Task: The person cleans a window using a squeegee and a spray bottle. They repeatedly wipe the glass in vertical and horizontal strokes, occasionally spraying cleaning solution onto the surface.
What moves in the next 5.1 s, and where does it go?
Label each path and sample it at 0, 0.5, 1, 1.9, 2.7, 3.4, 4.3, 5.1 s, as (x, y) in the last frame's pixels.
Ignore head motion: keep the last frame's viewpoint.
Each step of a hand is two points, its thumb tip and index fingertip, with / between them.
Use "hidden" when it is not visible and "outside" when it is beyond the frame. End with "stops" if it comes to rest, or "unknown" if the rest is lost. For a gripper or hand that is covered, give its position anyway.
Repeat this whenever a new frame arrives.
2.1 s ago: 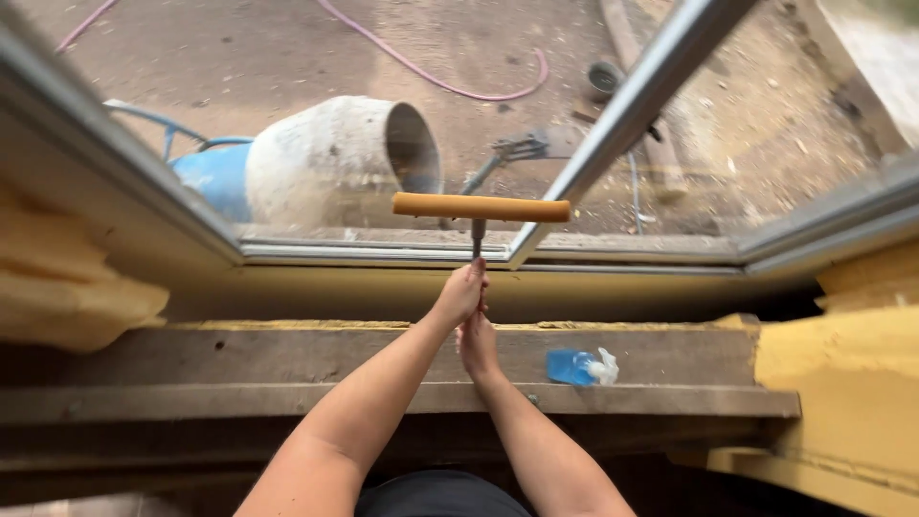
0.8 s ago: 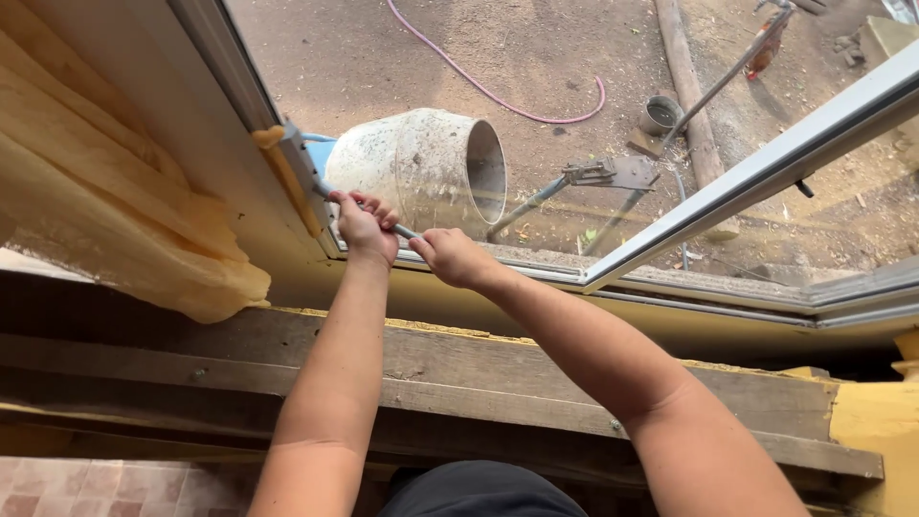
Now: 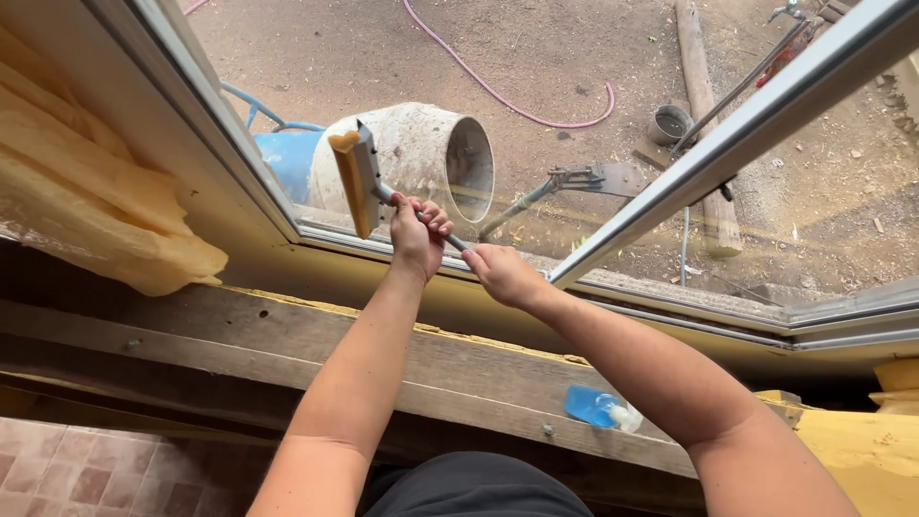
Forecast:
squeegee with yellow sponge and gray handle: (376, 187) (458, 202) (524, 219) (601, 240) (440, 261) (271, 228) (276, 216) (353, 235)
left hand: (392, 193)/(418, 204) (472, 209)/(497, 224) (539, 226)/(561, 243) (618, 248)/(639, 268) (451, 264)/(475, 269) (281, 243)/(298, 248) (293, 235)/(309, 241) (365, 249)/(380, 256)
right hand: (460, 251)/(472, 272) (544, 272)/(550, 297) (604, 296)/(611, 322) (674, 325)/(677, 354) (527, 318)/(537, 325) (327, 299)/(336, 309) (334, 288)/(338, 303) (406, 303)/(408, 318)

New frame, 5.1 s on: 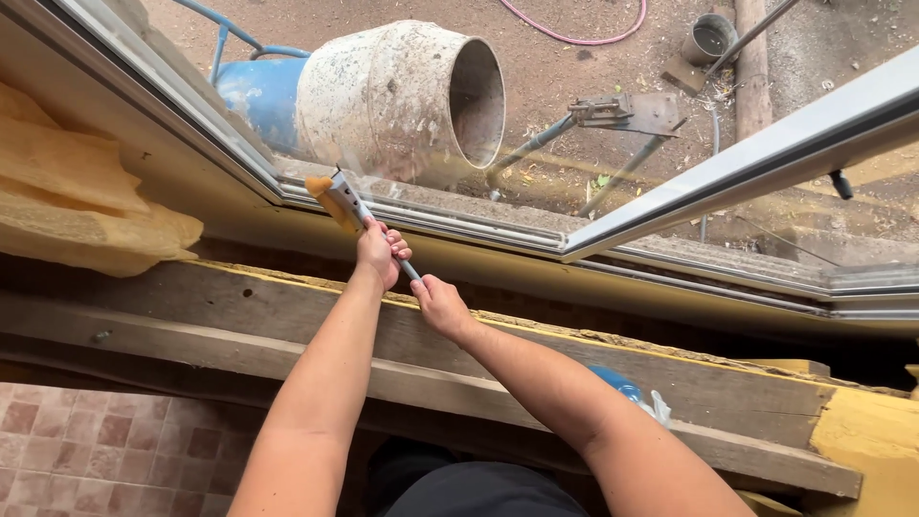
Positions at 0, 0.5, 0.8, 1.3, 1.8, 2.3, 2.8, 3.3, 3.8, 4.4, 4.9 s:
squeegee with yellow sponge and gray handle: (350, 204) (410, 213) (441, 221) (464, 224) (488, 232) (520, 239) (559, 249) (579, 255) (580, 257) (579, 255) (623, 256)
left hand: (366, 217)/(383, 226) (423, 225)/(438, 238) (453, 232)/(467, 246) (476, 236)/(491, 249) (500, 238)/(514, 250) (534, 246)/(546, 255) (576, 261)/(579, 266) (593, 270)/(593, 273) (599, 274)/(598, 279) (598, 276)/(595, 279) (654, 275)/(659, 282)
right hand: (414, 282)/(417, 297) (465, 296)/(465, 313) (492, 305)/(492, 323) (522, 303)/(522, 318) (554, 303)/(552, 318) (583, 309)/(582, 325) (615, 324)/(614, 343) (627, 336)/(626, 354) (625, 337)/(626, 359) (625, 334)/(625, 353) (691, 351)/(684, 357)

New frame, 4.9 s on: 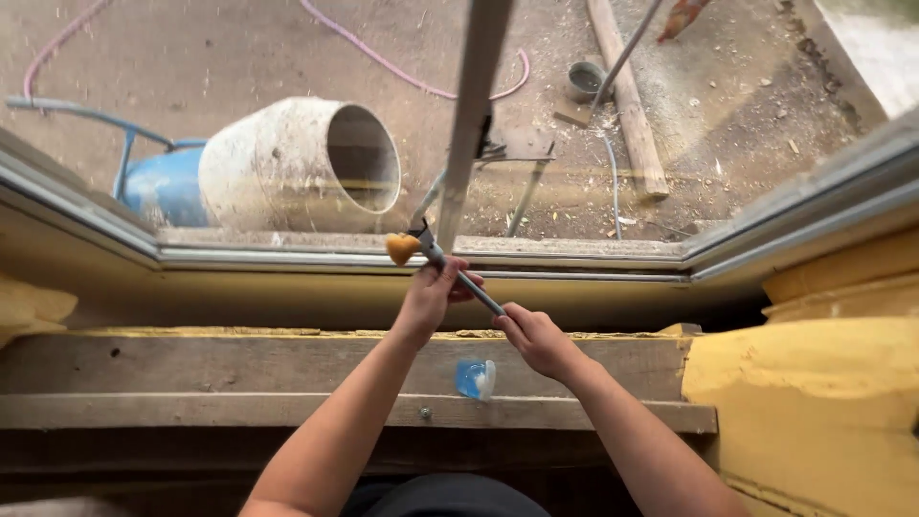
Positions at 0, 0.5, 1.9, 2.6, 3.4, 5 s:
squeegee with yellow sponge and gray handle: (427, 248) (407, 251) (379, 301) (424, 367) hidden (434, 378)
blue spray bottle with white trigger: (474, 379) (474, 379) (480, 385) (640, 348) (852, 190) (682, 319)
left hand: (454, 259)/(467, 266) (430, 295)/(444, 306) (378, 342)/(386, 349) (434, 405)/(430, 422) unknown
right hand: (502, 319)/(503, 328) (458, 384)/(442, 395) (468, 396)/(499, 367) (648, 310)/(652, 301) (851, 95)/(853, 43) (659, 274)/(665, 261)

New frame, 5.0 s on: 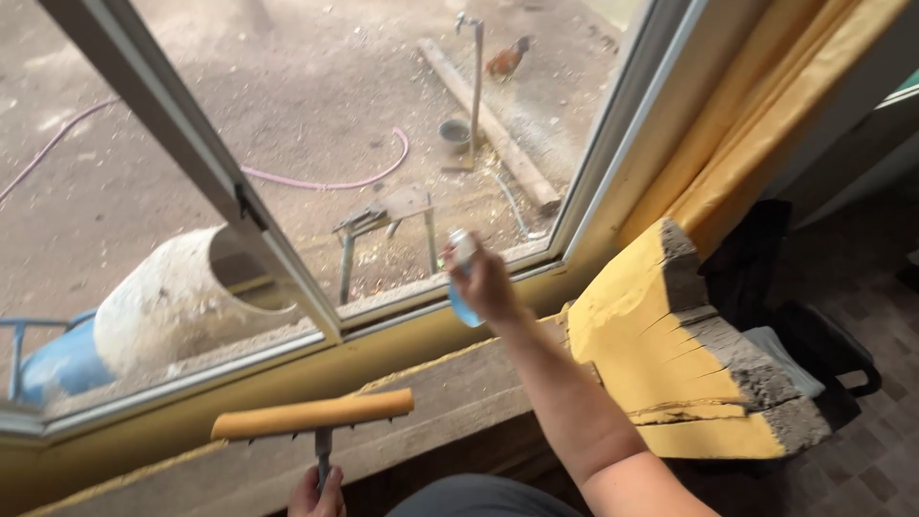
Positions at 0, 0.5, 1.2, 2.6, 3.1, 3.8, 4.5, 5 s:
squeegee with yellow sponge and gray handle: (322, 431) (303, 450) (301, 454) (318, 433) (363, 361) (359, 117) outside outside
blue spray bottle with white trigger: (464, 287) (500, 273) (510, 335) (550, 346) (538, 355) stops
left hand: (336, 466)/(338, 484) (319, 485)/(325, 498) (319, 488)/(324, 500) (322, 466)/(338, 482) (373, 396)/(370, 399) (400, 191)/(406, 189) outside outside
right hand: (445, 260)/(450, 248) (504, 234)/(510, 224) (490, 302)/(493, 285) (545, 330)/(549, 319) (513, 390)/(509, 384) (407, 263)/(400, 290) outside/(287, 19) outside/(292, 18)

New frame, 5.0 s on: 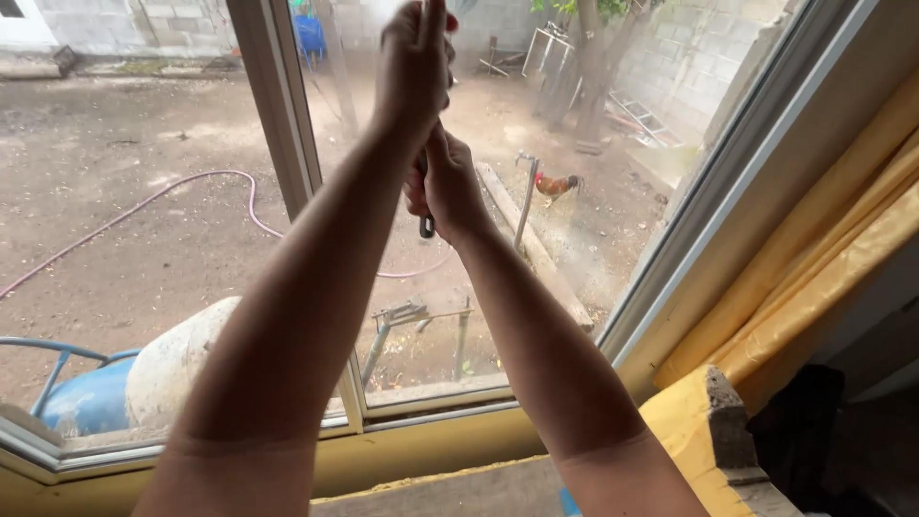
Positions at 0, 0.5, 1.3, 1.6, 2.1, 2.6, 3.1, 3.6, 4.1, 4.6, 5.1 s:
squeegee with yellow sponge and gray handle: (431, 86) (429, 56) (425, 94) (422, 133) (418, 193) (416, 245) (413, 285) (412, 315) (412, 338) (411, 353) (454, 323)
left hand: outside/(452, 30) (435, 39)/(444, 86) (433, 142)/(441, 181) (425, 183)/(435, 222) (422, 237)/(429, 277) (422, 282)/(428, 316) (419, 319)/(424, 350) (419, 344)/(423, 377) (418, 365)/(423, 397) (417, 380)/(424, 412) (466, 366)/(474, 377)
right hand: (430, 113)/(430, 166) (431, 148)/(426, 191) (426, 228)/(424, 263) (425, 261)/(415, 298) (424, 308)/(412, 340) (420, 347)/(409, 378) (419, 379)/(410, 410) (417, 407)/(407, 435) (417, 427)/(410, 459) (416, 440)/(410, 475) (454, 421)/(453, 397)

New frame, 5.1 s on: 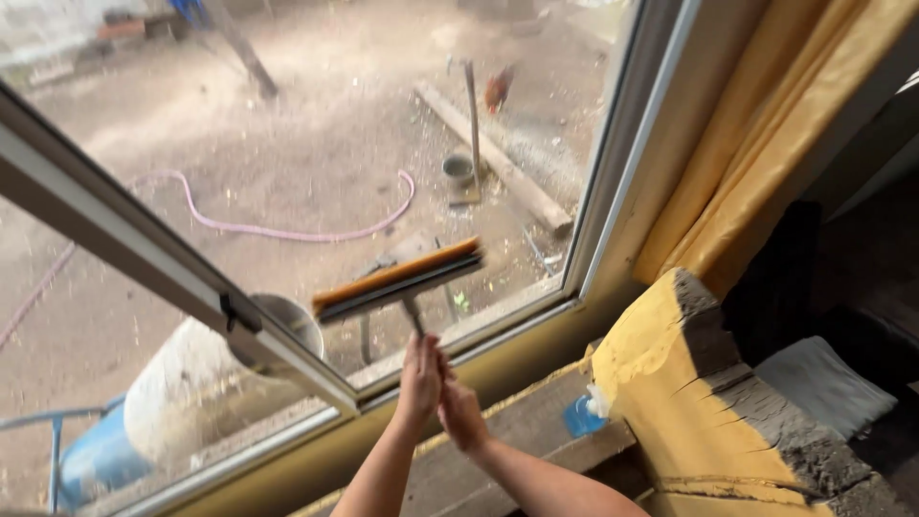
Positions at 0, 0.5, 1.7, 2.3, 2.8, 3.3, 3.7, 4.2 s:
squeegee with yellow sponge and gray handle: (405, 293) outside (471, 47) (469, 112) (471, 184) (483, 233) (485, 262) (483, 282)
left hand: (427, 337)/(440, 344) outside (486, 90)/(505, 120) (492, 183)/(506, 207) (490, 239)/(504, 261) (505, 279)/(517, 299) (509, 304)/(521, 325) (517, 321)/(527, 340)
right hand: (436, 389)/(429, 367) (509, 59)/(495, 126) (496, 157)/(491, 204) (497, 235)/(486, 268) (496, 281)/(486, 300) (513, 315)/(502, 334) (508, 338)/(507, 361) (509, 351)/(510, 379)

